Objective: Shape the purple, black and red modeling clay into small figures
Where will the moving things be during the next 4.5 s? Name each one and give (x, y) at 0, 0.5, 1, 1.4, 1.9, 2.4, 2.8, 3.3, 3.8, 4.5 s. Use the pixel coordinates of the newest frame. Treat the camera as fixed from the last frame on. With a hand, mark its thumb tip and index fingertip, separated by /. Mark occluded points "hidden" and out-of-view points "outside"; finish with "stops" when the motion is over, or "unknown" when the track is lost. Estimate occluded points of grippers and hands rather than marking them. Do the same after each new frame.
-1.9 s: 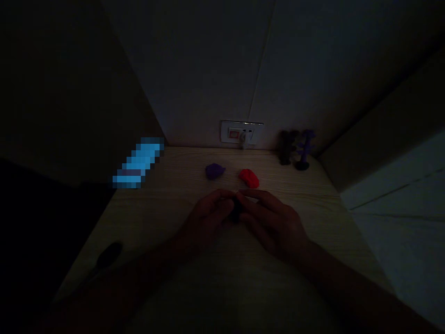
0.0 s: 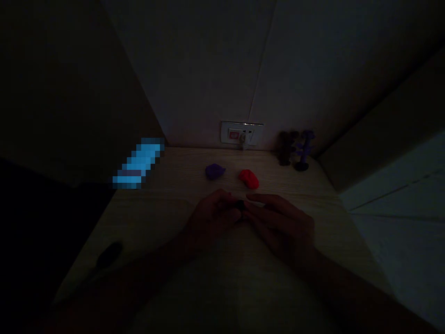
left hand: (246, 211)/(235, 206) (249, 220)/(234, 209) (247, 222)/(238, 211) (243, 213)/(238, 203) stops
right hand: (249, 215)/(242, 207) (249, 217)/(240, 210) (244, 212)/(244, 216) (243, 210)/(244, 206) (244, 212)/(240, 205) (243, 214)/(241, 207) stops

